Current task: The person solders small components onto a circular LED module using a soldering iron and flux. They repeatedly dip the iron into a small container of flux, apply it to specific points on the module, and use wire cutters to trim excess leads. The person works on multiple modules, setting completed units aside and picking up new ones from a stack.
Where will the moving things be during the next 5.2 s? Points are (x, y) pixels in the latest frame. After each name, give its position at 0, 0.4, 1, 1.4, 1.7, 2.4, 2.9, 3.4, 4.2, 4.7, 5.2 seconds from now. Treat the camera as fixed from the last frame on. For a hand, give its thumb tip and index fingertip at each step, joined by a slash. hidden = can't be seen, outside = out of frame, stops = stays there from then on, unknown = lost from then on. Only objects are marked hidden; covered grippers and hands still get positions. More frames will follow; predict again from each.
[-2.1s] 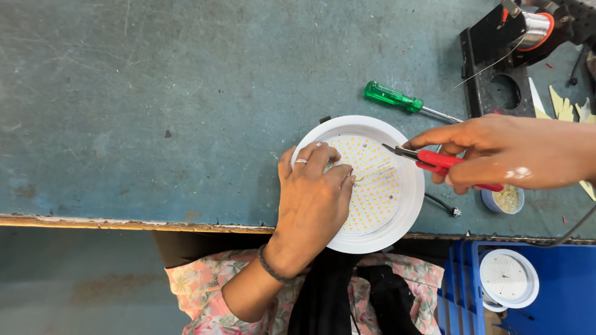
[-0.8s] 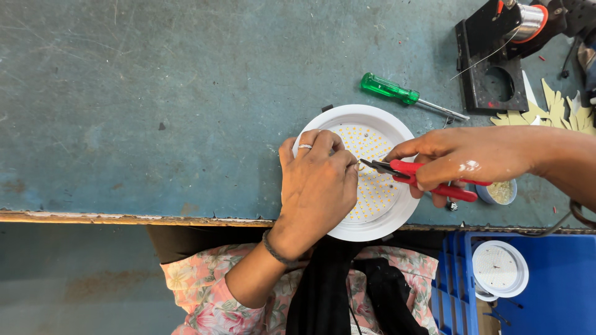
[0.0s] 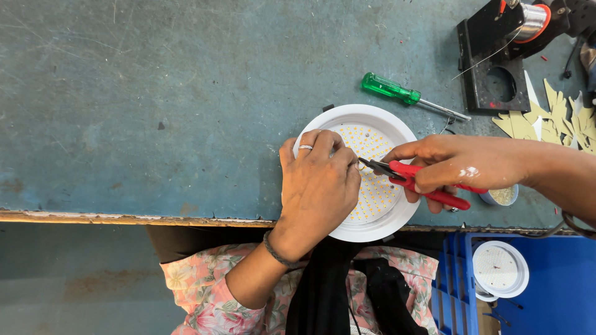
white round LED module: (357, 173) (357, 173) (359, 172) (360, 173) (359, 172) (359, 172) (363, 173) (371, 183) (395, 193) stops
red-handled wire cutters: (410, 176) (410, 176) (447, 132) (420, 173) (418, 174) (414, 173) (376, 47) (376, 79) stops
left hand: (353, 167)/(351, 163) (353, 166)/(351, 162) (358, 169)/(356, 167) (359, 170)/(357, 168) (359, 171)/(357, 168) (359, 171)/(356, 168) (345, 172)/(357, 153) (379, 187)/(394, 154) (380, 154)/(401, 123) outside unknown
right hand: (419, 188)/(386, 178) (418, 189)/(395, 184) (447, 147)/(420, 134) (427, 188)/(392, 177) (419, 193)/(394, 180) (423, 194)/(385, 173) (375, 71)/(360, 18) (434, 130)/(427, 91) (479, 184)/(502, 157) (420, 188)/(439, 173) (412, 195)/(422, 186)

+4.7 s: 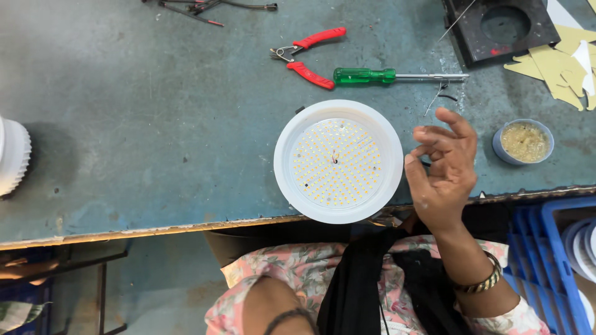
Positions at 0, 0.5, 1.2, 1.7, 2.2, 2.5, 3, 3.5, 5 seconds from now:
white round LED module: (338, 162) (338, 162) (344, 156) (348, 149) (352, 165) (348, 167) (349, 167) (361, 169) (374, 183)
right hand: (408, 155)/(418, 134) (398, 164)/(402, 152) (389, 174)/(390, 121) (397, 160)/(398, 105) (391, 138)/(378, 90) (381, 136)/(372, 92) (380, 138)/(373, 96) (383, 130)/(348, 94) (416, 161)/(398, 112)

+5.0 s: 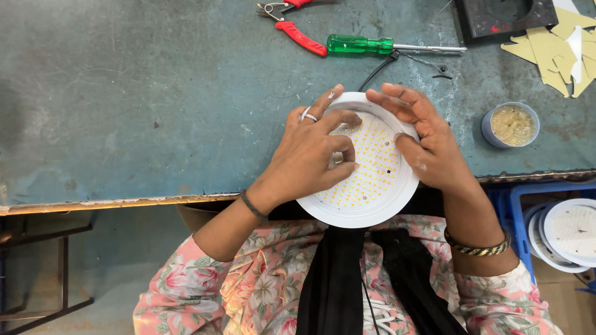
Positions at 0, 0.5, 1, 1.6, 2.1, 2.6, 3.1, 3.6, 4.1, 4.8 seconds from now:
white round LED module: (358, 160) (358, 160) (340, 166) (353, 153) (354, 151) (354, 150) (355, 150) stops
small blue flux container: (510, 126) (510, 126) (500, 127) (371, 149) (367, 149) (368, 151) (368, 146) (503, 121) (496, 111) (496, 111)
left hand: (351, 169)/(342, 165) (339, 168)/(341, 164) (337, 164)/(332, 159) (342, 159)/(337, 152) stops
right hand: (400, 140)/(388, 88) (430, 139)/(458, 105) (467, 145)/(562, 93) (373, 176)/(409, 112) (368, 173)/(397, 117) (368, 176)/(398, 121) (367, 169)/(395, 113) (468, 151)/outside (505, 123)/outside outside

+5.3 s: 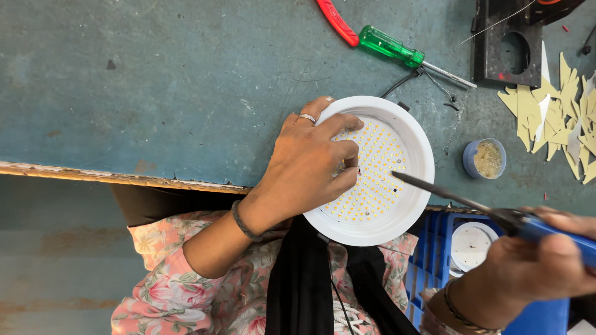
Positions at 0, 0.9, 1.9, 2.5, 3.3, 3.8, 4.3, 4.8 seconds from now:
white round LED module: (367, 170) (366, 170) (365, 172) (364, 173) (362, 174) (362, 174) (352, 179) (348, 178)
blue soldering iron: (526, 225) (484, 222) (481, 223) (470, 220) (464, 219) (464, 225) (557, 208) (539, 140)
right hand: (565, 244)/(561, 232) (480, 224)/(543, 222) (481, 224)/(535, 225) (465, 222)/(519, 225) (462, 222)/(513, 226) (462, 228)/(516, 231) (569, 208)/(585, 209) (546, 129)/(545, 129)

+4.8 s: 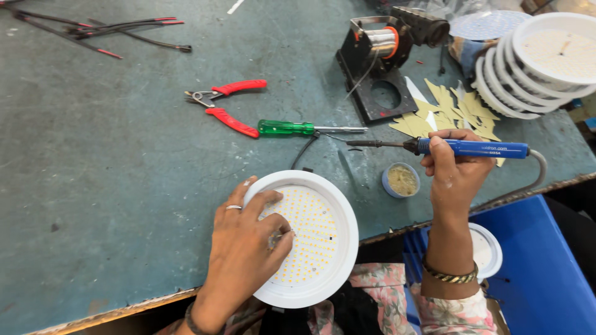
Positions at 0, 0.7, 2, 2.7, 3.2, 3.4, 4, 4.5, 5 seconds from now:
white round LED module: (297, 238) (301, 237) (308, 231) (309, 228) (309, 228) (309, 228) (309, 229) (298, 226) (306, 226)
blue soldering iron: (438, 147) (421, 136) (459, 198) (417, 217) (418, 219) (415, 217) (445, 209) (367, 229) (384, 169)
left hand: (288, 235)/(283, 230) (288, 233)/(282, 230) (293, 229)/(286, 227) (294, 228)/(290, 228) (294, 229)/(289, 229) (293, 227)/(290, 225) (293, 226)/(289, 226) (287, 228)/(283, 207) (272, 243)/(281, 227)
right hand: (436, 137)/(437, 137) (419, 125)/(416, 124) (481, 192)/(484, 186) (426, 216)/(438, 210) (424, 216)/(439, 210) (416, 210)/(423, 208) (463, 209)/(475, 199) (353, 257)/(373, 239) (346, 208)/(383, 182)

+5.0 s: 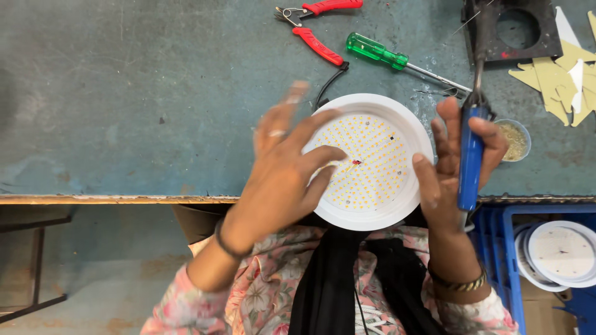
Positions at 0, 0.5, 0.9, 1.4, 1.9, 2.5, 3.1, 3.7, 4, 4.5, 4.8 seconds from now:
white round LED module: (367, 162) (366, 177) (366, 179) (364, 181) (365, 181) (365, 180) (363, 179) (362, 180) (370, 180) (400, 165) (388, 148)
blue soldering iron: (476, 116) (445, 117) (439, 122) (436, 124) (438, 126) (440, 127) (440, 125) (455, 139) (558, 171) (495, 152) (477, 112)
left hand: (329, 168)/(341, 155) (349, 199)/(350, 187) (357, 202)/(354, 181) (346, 198)/(349, 187) (337, 188)/(350, 186) (343, 180)/(350, 180) (346, 196)/(353, 188) (347, 190)/(344, 189) (354, 184)/(352, 181) (380, 166)/(377, 162) (374, 153)/(371, 152)
right hand: (415, 157)/(470, 132) (409, 163)/(440, 131) (406, 169)/(434, 130) (404, 172)/(430, 134) (404, 172)/(433, 137) (403, 172)/(436, 137) (404, 170)/(436, 136) (413, 173)/(453, 152) (472, 180)/(539, 178) (431, 186)/(480, 167) (434, 152)/(469, 124)

